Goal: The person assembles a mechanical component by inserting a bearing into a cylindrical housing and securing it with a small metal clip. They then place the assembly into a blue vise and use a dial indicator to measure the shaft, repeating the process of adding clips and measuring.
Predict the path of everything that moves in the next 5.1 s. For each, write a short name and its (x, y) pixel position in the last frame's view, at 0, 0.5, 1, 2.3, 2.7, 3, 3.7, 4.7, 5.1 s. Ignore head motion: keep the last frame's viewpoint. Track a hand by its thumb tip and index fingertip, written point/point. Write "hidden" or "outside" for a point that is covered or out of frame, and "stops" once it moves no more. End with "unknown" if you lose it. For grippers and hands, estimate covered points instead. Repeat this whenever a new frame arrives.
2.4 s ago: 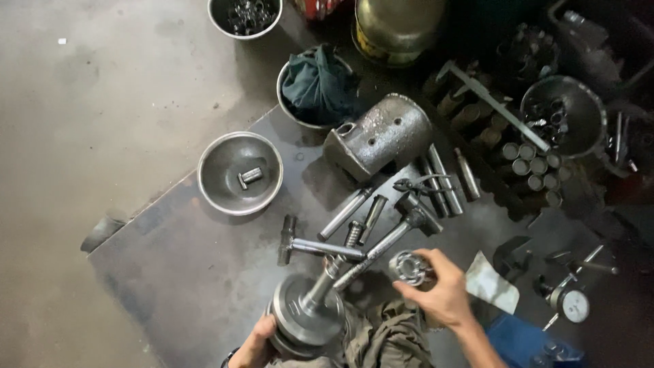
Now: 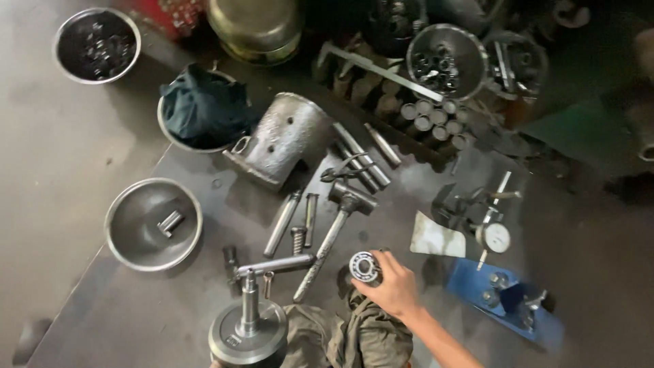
steel crankshaft assembly: hidden hidden (254, 326) (241, 338) (238, 339) (238, 338) (242, 330) (214, 212) (218, 195)
steel ball bearing: (365, 267) (355, 252) (322, 220) stops
right hand: (356, 277)/(373, 252) (344, 268)/(362, 243) (312, 233)/(329, 208) (296, 276)/(283, 262) (282, 281)/(280, 268) (303, 263)/(291, 257) (303, 246)/(284, 258) (263, 155)/(257, 156) (260, 144)/(255, 144)

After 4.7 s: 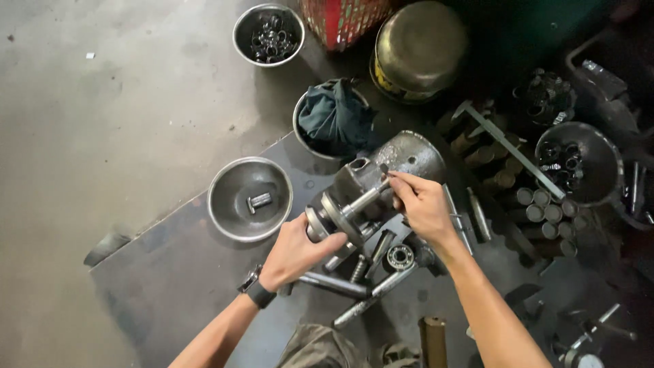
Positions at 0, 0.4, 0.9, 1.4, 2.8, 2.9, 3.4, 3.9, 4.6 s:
steel crankshaft assembly: (336, 218) (339, 202) (342, 196) (348, 192) (354, 194) (353, 192) (357, 198) (355, 197) (276, 303)
small steel-handled hammer: (319, 281) (319, 281) (319, 281) (319, 281) (315, 303) (361, 304) (433, 175) (442, 175) (318, 304)
left hand: (340, 239)/(329, 222) (345, 218)/(334, 209) (347, 213)/(337, 204) (357, 206)/(342, 207) (364, 212)/(353, 206) (365, 212)/(353, 203) (367, 216)/(352, 207) (364, 222)/(349, 213) (274, 334)/(272, 299)
right hand: (393, 182)/(383, 180) (388, 169)/(380, 167) (394, 165)/(383, 166) (422, 236)/(415, 236) (335, 322)/(330, 301) (362, 328)/(363, 292) (427, 197)/(437, 167) (433, 196)/(444, 176) (331, 313)/(325, 300)

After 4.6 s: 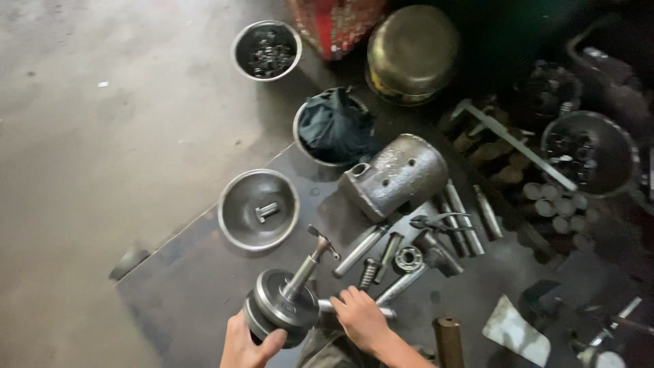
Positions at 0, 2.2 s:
steel ball bearing: (409, 259) outside
small steel-handled hammer: (327, 307) (312, 317)
right hand: (340, 315)/(334, 302) outside/(488, 291)

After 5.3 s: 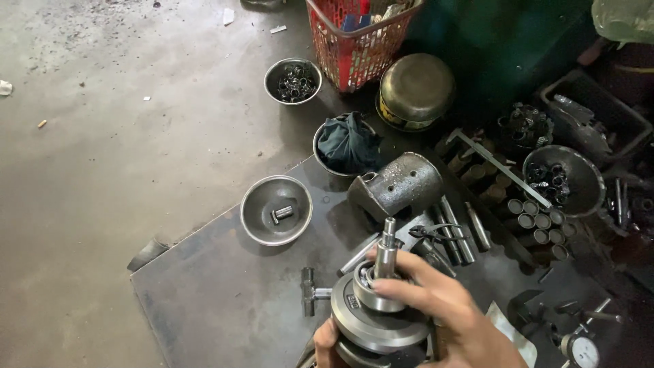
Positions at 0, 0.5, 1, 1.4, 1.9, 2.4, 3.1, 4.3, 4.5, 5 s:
steel crankshaft assembly: hidden hidden (420, 301) (484, 334) (460, 335) (483, 332) (454, 320) (457, 320) (450, 321) (438, 297)
steel ball bearing: (379, 287) (377, 298) (424, 267) (490, 315) (463, 319) (485, 318) (462, 305) (460, 338) (451, 339) (424, 288)
right hand: (400, 356)/(385, 277) outside/(357, 290) (495, 300)/(447, 250) (537, 355)/(521, 298) (523, 356)/(483, 299) (496, 343)/(472, 327) (544, 350)/(484, 299) (475, 339)/(476, 328) (482, 339)/(480, 331) (484, 281)/(466, 269)

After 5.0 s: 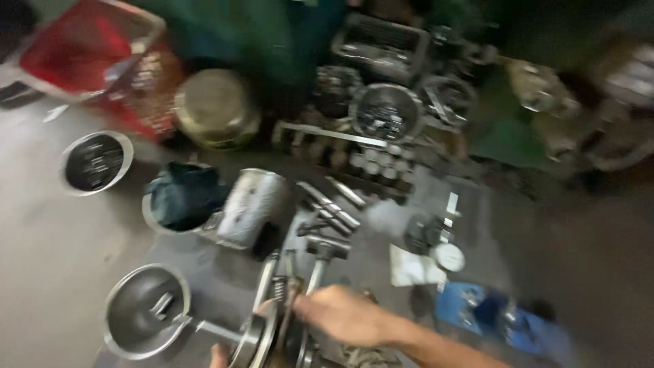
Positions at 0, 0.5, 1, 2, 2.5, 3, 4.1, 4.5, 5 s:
steel crankshaft assembly: (268, 337) (497, 271) (541, 313) (503, 311) (499, 310) (487, 316) stops
steel ball bearing: (248, 340) (464, 256) (522, 308) (487, 307) (478, 303) (466, 308) stops
right hand: (299, 292)/(296, 278) outside/(572, 291) (585, 324)/(547, 318) (528, 314)/(502, 312) (562, 331)/(553, 326) (527, 349)/(519, 358) (528, 356)/(519, 345) (529, 362)/(522, 351) (531, 353)/(522, 359)

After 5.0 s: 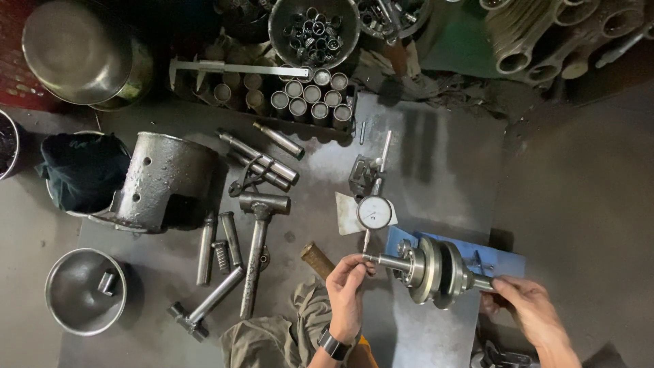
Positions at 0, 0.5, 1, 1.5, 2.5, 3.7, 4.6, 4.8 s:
steel crankshaft assembly: (436, 272) (433, 273) (440, 275) (443, 272) (443, 272) (443, 291) stops
steel ball bearing: (414, 267) (411, 268) (417, 270) (422, 268) (422, 268) (419, 284) stops
olive-grey rag: (288, 332) (288, 332) (288, 332) (288, 332) (345, 348) (364, 337) stops
left hand: (362, 267)/(366, 258) (366, 260)/(368, 261) (351, 230)/(338, 205) (327, 207)/(338, 183) (296, 353)/(299, 343) (369, 192)/(360, 154) stops
right hand: (497, 285)/(487, 290) (494, 293)/(489, 287) (504, 290)/(490, 295) (435, 324)/(433, 320) (432, 366)/(440, 364) (508, 297)/(498, 313) (510, 311)/(502, 309) (504, 313)/(500, 296)

